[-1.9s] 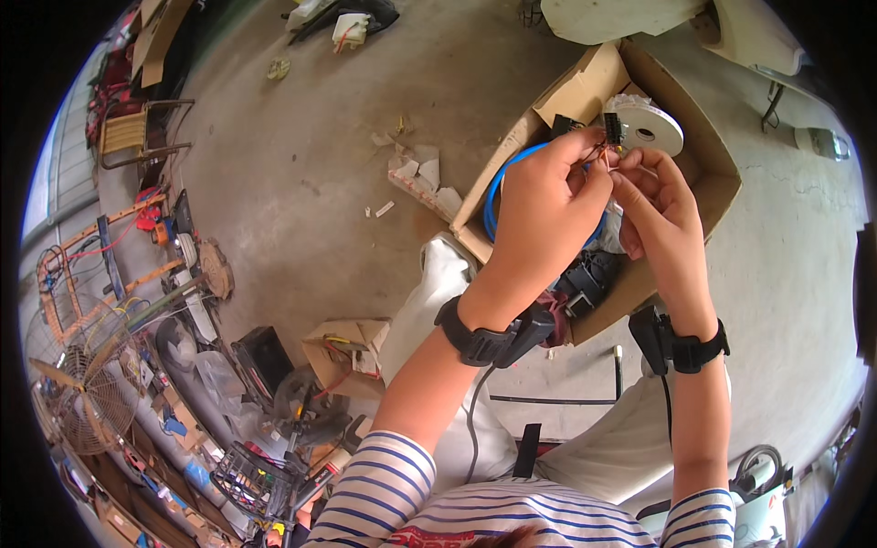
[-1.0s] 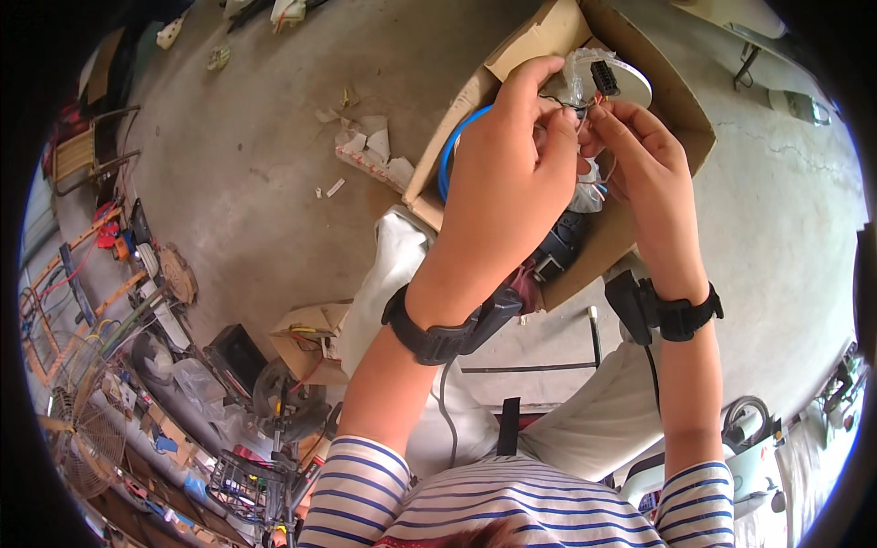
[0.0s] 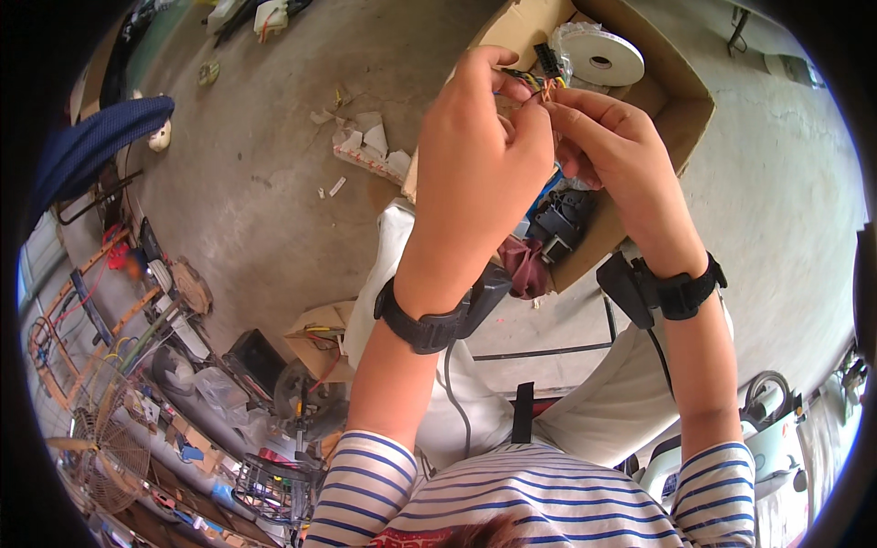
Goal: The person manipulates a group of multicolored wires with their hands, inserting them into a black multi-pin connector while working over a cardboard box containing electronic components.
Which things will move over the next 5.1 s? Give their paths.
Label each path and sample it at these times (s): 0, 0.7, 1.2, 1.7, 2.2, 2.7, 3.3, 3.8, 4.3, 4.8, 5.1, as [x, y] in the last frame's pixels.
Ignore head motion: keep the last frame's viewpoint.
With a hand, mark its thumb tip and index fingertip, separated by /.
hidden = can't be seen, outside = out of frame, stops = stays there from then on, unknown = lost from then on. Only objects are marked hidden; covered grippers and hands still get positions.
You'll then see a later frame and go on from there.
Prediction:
multicolored wire harness with black connectors: [544, 82] [523, 84] [529, 82] [517, 77] [526, 74] [539, 76] [523, 69] [538, 76] [525, 63] [537, 71] [549, 71]
left hand: [525, 108]/[511, 64] [525, 110]/[512, 104] [533, 99]/[510, 99] [522, 96]/[512, 97] [527, 90]/[522, 86] [548, 100]/[542, 111] [528, 82]/[534, 102] [558, 95]/[545, 102] [537, 79]/[526, 92] [536, 93]/[526, 93] [542, 96]/[538, 90]
right hand: [557, 101]/[533, 106] [551, 114]/[523, 111] [557, 106]/[548, 103] [561, 98]/[557, 81] [541, 112]/[534, 118] [546, 116]/[557, 102] [554, 109]/[568, 46] [571, 105]/[603, 29] [543, 120]/[562, 86] [562, 102]/[570, 92] [566, 93]/[575, 99]

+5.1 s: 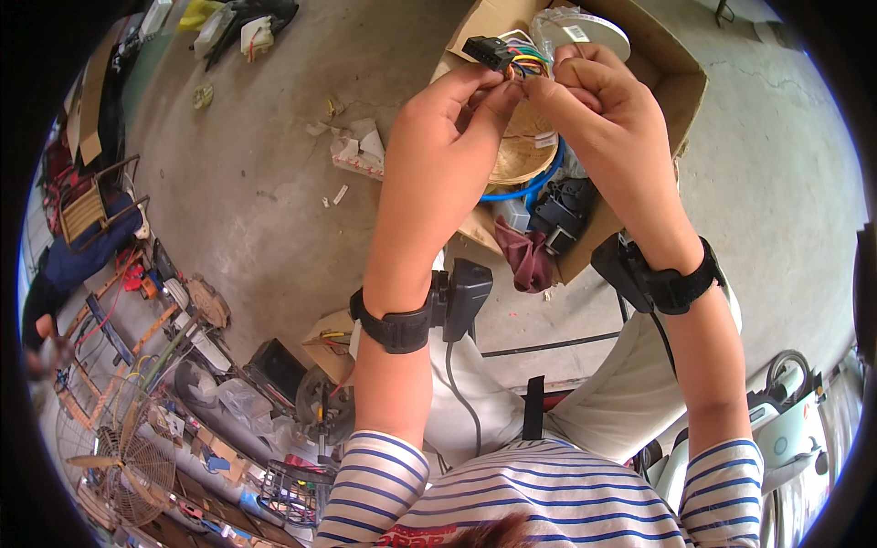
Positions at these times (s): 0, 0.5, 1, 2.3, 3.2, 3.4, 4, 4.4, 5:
multicolored wire harness with black connectors: [514, 62] [524, 58] [524, 61] [514, 75] [513, 81] [517, 79] [508, 75] [489, 72] [472, 47]
left hand: [508, 89]/[507, 83] [511, 103]/[505, 67] [491, 91]/[499, 78] [531, 141]/[520, 112] [513, 124]/[518, 101] [515, 112]/[514, 94] [520, 101]/[506, 86] [504, 93]/[490, 80] [491, 73]/[477, 58]
right hand: [533, 82]/[546, 87] [526, 79]/[565, 113] [525, 84]/[563, 112] [526, 117]/[541, 121] [531, 119]/[539, 116] [535, 117]/[536, 109] [546, 106]/[550, 102] [547, 92]/[535, 79] [514, 116]/[498, 101]

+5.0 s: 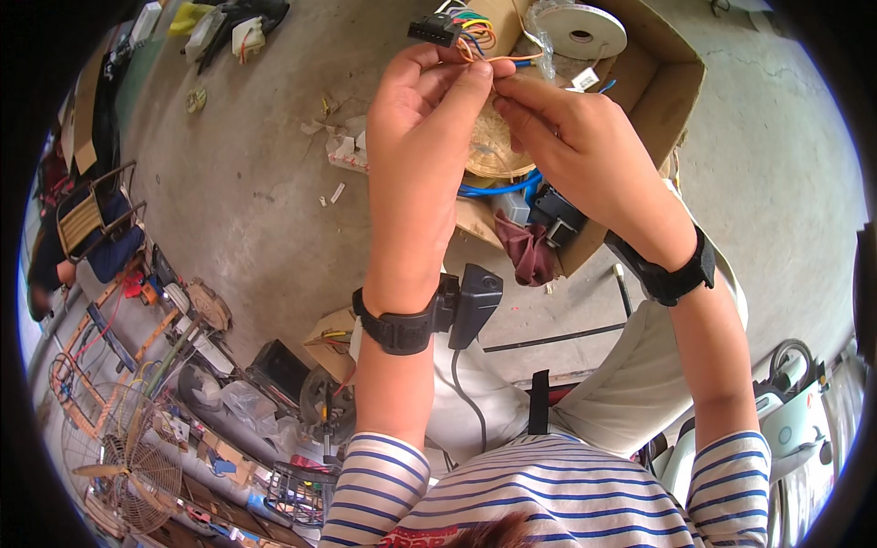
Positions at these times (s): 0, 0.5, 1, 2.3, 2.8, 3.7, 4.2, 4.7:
multicolored wire harness with black connectors: [467, 38] [483, 47] [507, 49] [519, 50] [520, 49] [504, 58] [499, 55] [490, 57]
left hand: [487, 64]/[472, 49] [489, 77]/[478, 58] [493, 81]/[494, 59] [509, 92]/[497, 60] [515, 96]/[514, 58] [529, 101]/[522, 89] [525, 95]/[516, 80] [497, 94]/[490, 78]
right hand: [512, 108]/[495, 93] [537, 89]/[523, 88] [523, 89]/[525, 78] [528, 78]/[518, 70] [537, 69]/[526, 56] [522, 81]/[504, 78] [547, 71]/[526, 79] [525, 82]/[498, 83]

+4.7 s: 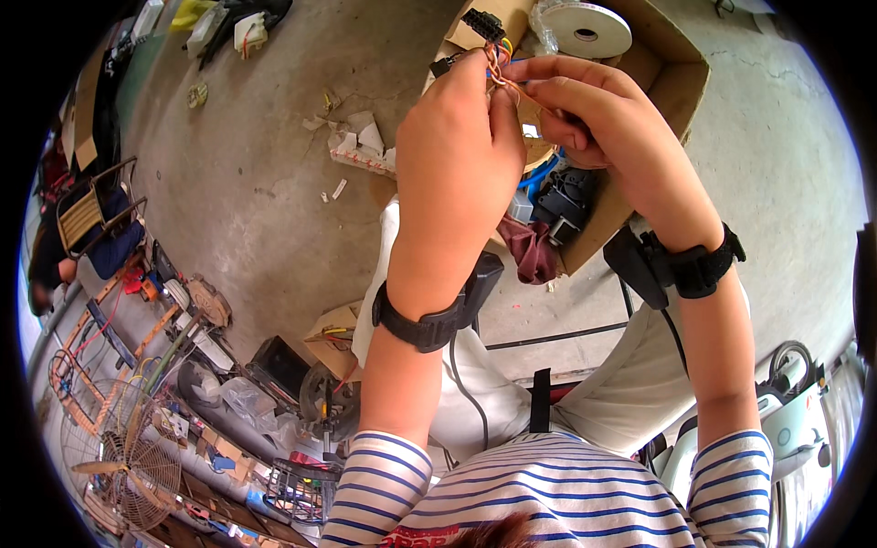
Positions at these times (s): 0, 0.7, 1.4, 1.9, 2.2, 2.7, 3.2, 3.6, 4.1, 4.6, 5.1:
multicolored wire harness with black connectors: [496, 52] [506, 53] [520, 56] [545, 56] [542, 55] [547, 45] [557, 50] [544, 43] [565, 47] [510, 39] [518, 45]
left hand: [502, 90]/[496, 74] [508, 102]/[499, 84] [511, 110]/[514, 76] [522, 122]/[527, 77] [517, 125]/[529, 74] [512, 111]/[522, 52] [522, 109]/[502, 43] [520, 97]/[494, 35] [532, 112]/[503, 5] [506, 88]/[491, 64] [533, 97]/[534, 75]
right hand: [532, 78]/[504, 79] [518, 92]/[518, 91] [523, 103]/[534, 104] [530, 104]/[538, 109] [522, 111]/[540, 116] [534, 91]/[557, 98] [533, 84]/[576, 106] [527, 69]/[531, 85] [534, 75]/[532, 83] [538, 84]/[514, 78] [551, 77]/[532, 78]

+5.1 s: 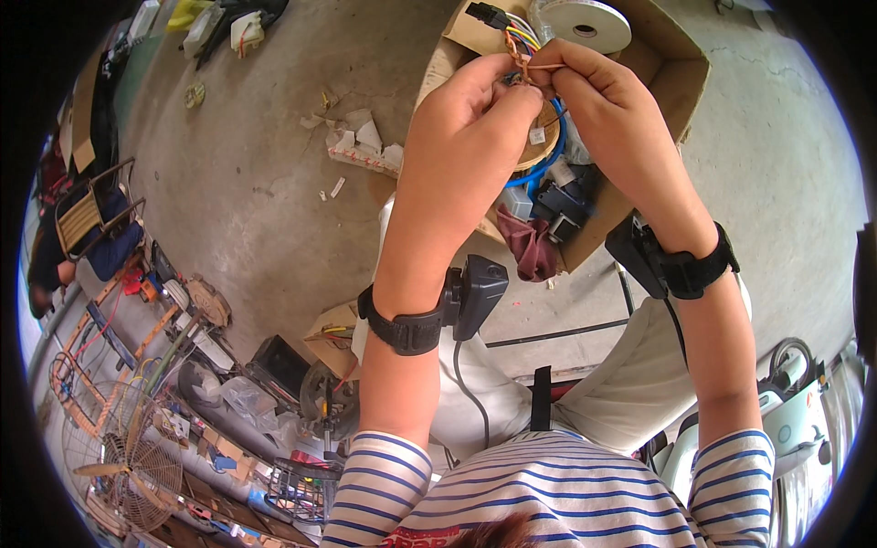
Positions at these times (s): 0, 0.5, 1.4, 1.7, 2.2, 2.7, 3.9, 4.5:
multicolored wire harness with black connectors: [518, 41] [519, 39] [497, 36] [508, 32] [515, 35] [521, 30] [499, 28] [539, 41]
left hand: [534, 94]/[535, 72] [542, 77]/[528, 65] [506, 74]/[496, 61] [510, 76]/[509, 73] [512, 76]/[513, 86] [514, 72]/[513, 74] [516, 75]/[521, 49] [517, 93]/[532, 63]
right hand: [552, 74]/[533, 75] [553, 71]/[525, 64] [537, 71]/[525, 57] [543, 69]/[520, 46] [549, 61]/[526, 41] [548, 58]/[532, 42] [551, 83]/[509, 68] [548, 93]/[536, 77]

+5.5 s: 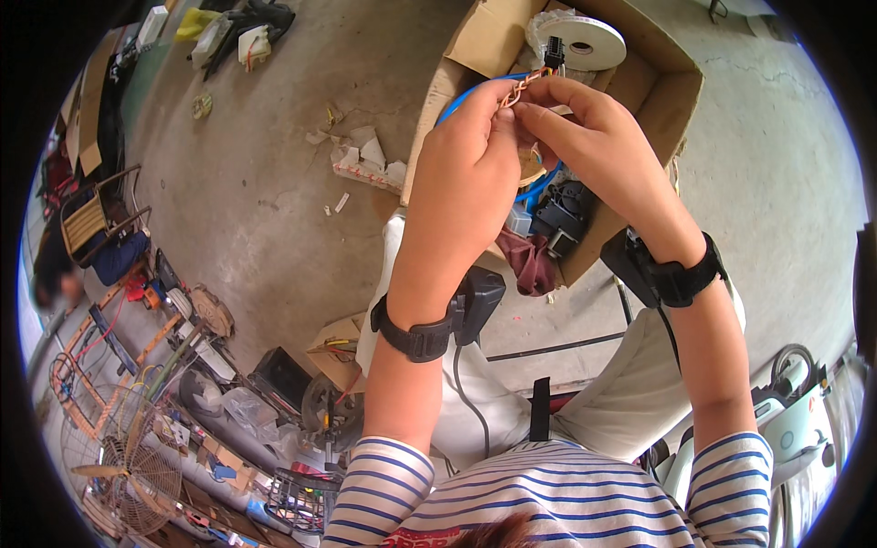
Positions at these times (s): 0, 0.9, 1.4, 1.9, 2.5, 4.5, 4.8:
multicolored wire harness with black connectors: [540, 74] [531, 62] [532, 68] [543, 70] [533, 59] [517, 59] [517, 57]
left hand: [508, 110]/[518, 91] [507, 99]/[509, 85] [502, 114]/[510, 97] [507, 107]/[515, 89] [496, 100]/[492, 115] [532, 135]/[524, 113] [535, 137]/[529, 138]
right hand: [530, 114]/[523, 114] [543, 102]/[523, 92] [544, 107]/[523, 96] [535, 96]/[521, 113] [528, 95]/[522, 88] [534, 106]/[534, 91] [539, 106]/[531, 84]

